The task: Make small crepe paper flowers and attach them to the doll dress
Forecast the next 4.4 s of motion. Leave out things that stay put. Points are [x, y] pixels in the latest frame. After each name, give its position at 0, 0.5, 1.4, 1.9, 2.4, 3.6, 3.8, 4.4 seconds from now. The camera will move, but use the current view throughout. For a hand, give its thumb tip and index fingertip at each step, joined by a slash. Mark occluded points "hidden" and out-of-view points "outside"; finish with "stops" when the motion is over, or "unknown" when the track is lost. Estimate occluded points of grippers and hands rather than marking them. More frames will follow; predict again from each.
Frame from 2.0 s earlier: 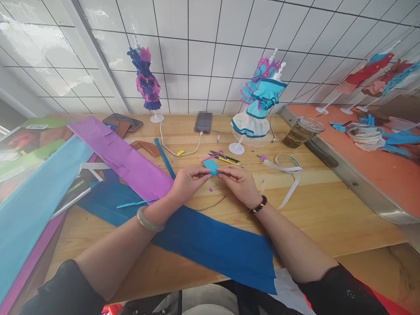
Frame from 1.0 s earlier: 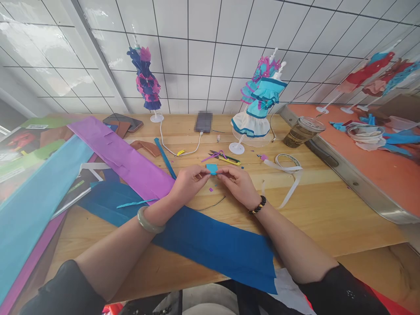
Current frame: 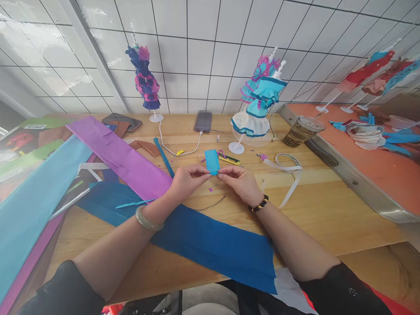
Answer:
small turquoise crepe paper piece: [212, 162] [211, 163] [210, 166] [211, 169] [211, 171] [210, 168] [212, 164] [212, 165]

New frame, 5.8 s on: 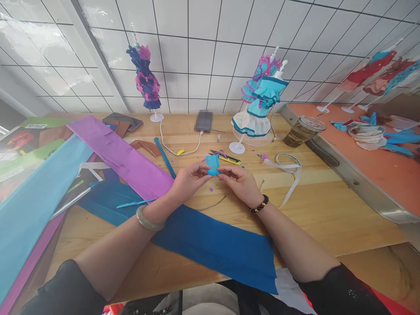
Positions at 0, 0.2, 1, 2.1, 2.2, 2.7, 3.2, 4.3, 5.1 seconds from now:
right hand: [220, 176]/[216, 170] [220, 176]/[216, 171] [218, 176]/[214, 170] [216, 178]/[222, 181] [216, 177]/[221, 181] [216, 177]/[221, 179] [216, 178]/[222, 176] [218, 176]/[212, 170] unknown

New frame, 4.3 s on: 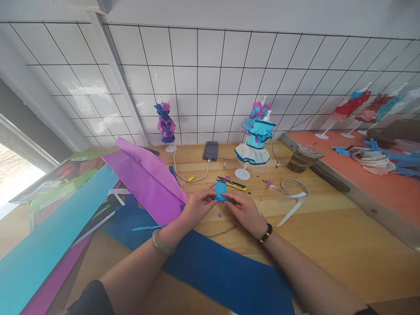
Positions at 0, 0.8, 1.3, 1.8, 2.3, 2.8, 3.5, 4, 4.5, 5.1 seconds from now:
small turquoise crepe paper piece: [221, 191] [218, 194] [217, 196] [218, 199] [218, 199] [218, 198] [220, 192] stops

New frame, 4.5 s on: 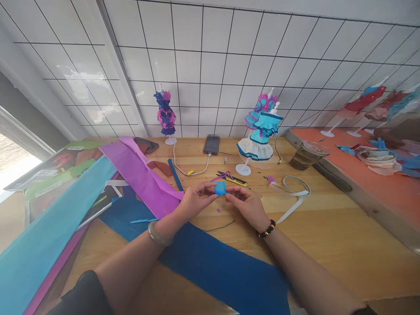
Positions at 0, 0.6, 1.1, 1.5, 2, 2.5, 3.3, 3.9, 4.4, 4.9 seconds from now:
left hand: [218, 198]/[219, 185] [218, 194]/[223, 193] stops

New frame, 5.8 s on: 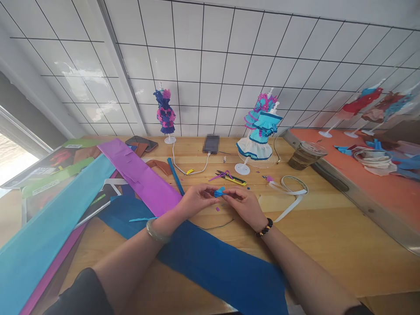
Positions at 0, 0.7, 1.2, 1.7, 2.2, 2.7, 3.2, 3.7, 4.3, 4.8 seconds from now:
left hand: [220, 201]/[221, 190] [218, 196]/[219, 194] [218, 197]/[217, 194] [218, 197]/[220, 193] [218, 196]/[219, 193] [218, 197]/[219, 195] [218, 198]/[218, 191] [217, 193]/[220, 185] [219, 203]/[220, 178] [217, 201]/[220, 181]

